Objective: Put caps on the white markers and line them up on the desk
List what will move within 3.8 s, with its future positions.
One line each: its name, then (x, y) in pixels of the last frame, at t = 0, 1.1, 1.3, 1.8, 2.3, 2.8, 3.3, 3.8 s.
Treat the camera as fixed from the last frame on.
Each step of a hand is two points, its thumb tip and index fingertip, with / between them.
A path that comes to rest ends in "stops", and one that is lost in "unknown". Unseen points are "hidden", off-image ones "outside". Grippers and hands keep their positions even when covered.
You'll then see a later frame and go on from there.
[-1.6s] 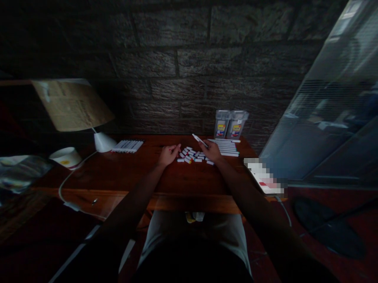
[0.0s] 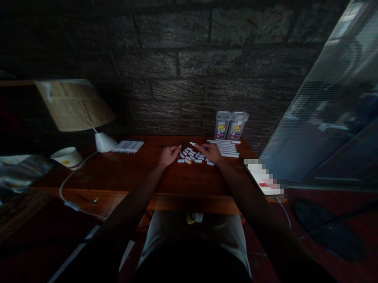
left hand: (181, 146)/(180, 154) (184, 155)/(187, 153) (184, 156)/(187, 155) (187, 156)/(187, 154) (179, 146)/(180, 141) (181, 148)/(179, 142) (180, 145)/(179, 144) (183, 148)/(184, 146)
right hand: (196, 145)/(198, 153) (196, 145)/(199, 153) (196, 145)/(199, 153) (195, 145)/(198, 153) (195, 146)/(197, 152) (194, 151)/(192, 147) stops

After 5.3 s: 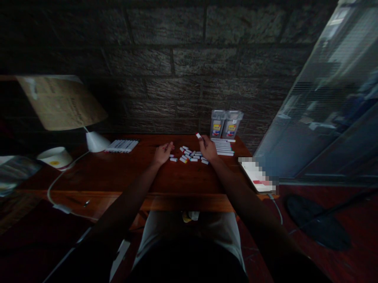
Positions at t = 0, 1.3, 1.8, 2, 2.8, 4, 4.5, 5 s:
white marker: (203, 142) (208, 143) (208, 143) (208, 143) (208, 143) (207, 144) (206, 141) (185, 148)
white marker cap: (198, 136) (213, 137) (211, 138) (211, 138) (213, 138) (207, 133) (214, 130) (196, 143)
left hand: (172, 142)/(174, 148) (173, 143)/(175, 149) (174, 143)/(175, 149) (174, 143)/(175, 149) (174, 143)/(175, 149) (175, 144)/(176, 149) (175, 145)/(176, 146) (183, 151)/(183, 151)
right hand: (200, 138)/(197, 140) (217, 127)/(213, 140) (213, 128)/(211, 139) (213, 128)/(211, 138) (217, 127)/(213, 139) (205, 133)/(202, 136) (208, 130)/(208, 130) (189, 147)/(190, 144)

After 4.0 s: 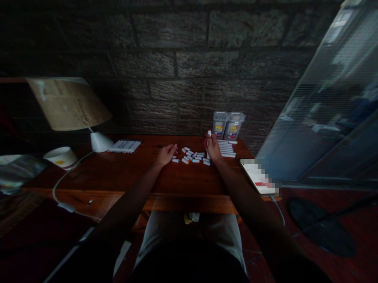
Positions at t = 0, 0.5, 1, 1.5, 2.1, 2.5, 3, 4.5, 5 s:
white marker: (209, 145) (208, 142) (187, 149) (185, 149) (183, 148) (182, 150) (183, 149) stops
white marker cap: (209, 134) (217, 130) (198, 144) (196, 147) (194, 147) (193, 148) (194, 147) (197, 149) (198, 147)
left hand: (177, 144)/(178, 149) (177, 145)/(178, 147) (185, 152)/(185, 151) (183, 151)/(181, 150) (182, 150)/(180, 150) (182, 151)/(179, 150) (183, 151)/(181, 150) (184, 153)/(183, 150) (179, 146)/(178, 147)
right hand: (207, 134)/(204, 137) (210, 131)/(211, 131) (192, 148)/(193, 145) (190, 149)/(191, 147) (191, 150)/(192, 148) (191, 151)/(191, 148) (191, 151)/(191, 149) stops

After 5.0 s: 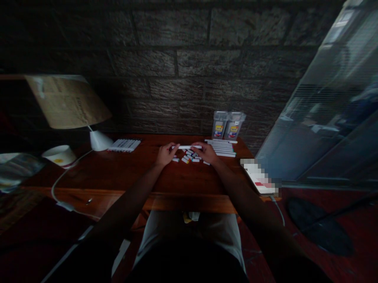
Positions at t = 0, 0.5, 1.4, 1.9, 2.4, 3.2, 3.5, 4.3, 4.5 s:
left hand: (179, 145)/(178, 147) (185, 150)/(184, 148) (180, 146)/(179, 152) (180, 146)/(181, 147) (177, 144)/(180, 148) (182, 148)/(181, 144) (184, 150)/(177, 135) (181, 148)/(178, 147) (182, 149)/(179, 147)
right hand: (192, 148)/(190, 147) (189, 153)/(188, 151) (189, 148)/(193, 154) (188, 149)/(192, 154) (190, 148)/(190, 150) (190, 147)/(191, 150) (191, 149)/(189, 146) (194, 143)/(195, 141) (193, 144)/(194, 144)

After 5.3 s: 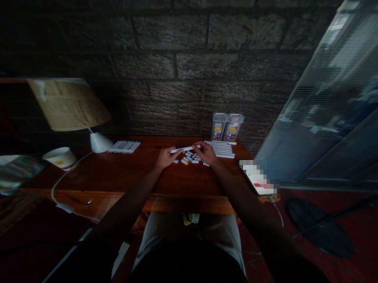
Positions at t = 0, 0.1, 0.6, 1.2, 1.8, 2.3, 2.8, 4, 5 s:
white marker cap: (198, 146) (197, 145) (197, 145) (197, 145) (198, 148) (198, 149) (198, 150) (193, 156) (195, 154)
left hand: (181, 150)/(176, 156) (181, 149)/(175, 156) (180, 149)/(176, 155) (180, 149)/(176, 154) (181, 152)/(178, 151) (182, 152)/(179, 150) (183, 153)/(179, 151) (184, 155)/(183, 152) (185, 154)/(183, 152)
right hand: (192, 146)/(193, 146) (192, 146)/(193, 145) (192, 146)/(192, 145) (193, 144)/(194, 147) (192, 147)/(191, 150) (191, 148)/(191, 152) (190, 150)/(189, 150) (184, 155)/(187, 155) (186, 153)/(189, 154)

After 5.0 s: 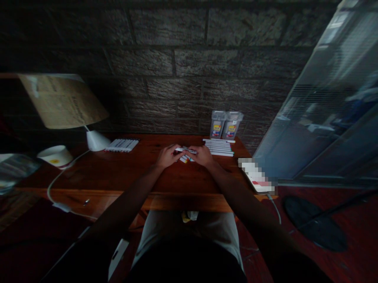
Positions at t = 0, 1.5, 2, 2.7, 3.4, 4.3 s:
white marker cap: (194, 153) (197, 148) (198, 144) (198, 144) (197, 143) (195, 143)
right hand: (185, 151)/(187, 153) (189, 150)/(190, 148) (191, 145)/(193, 143) (192, 145)/(193, 143) (192, 146)/(193, 141) (192, 144)/(193, 140)

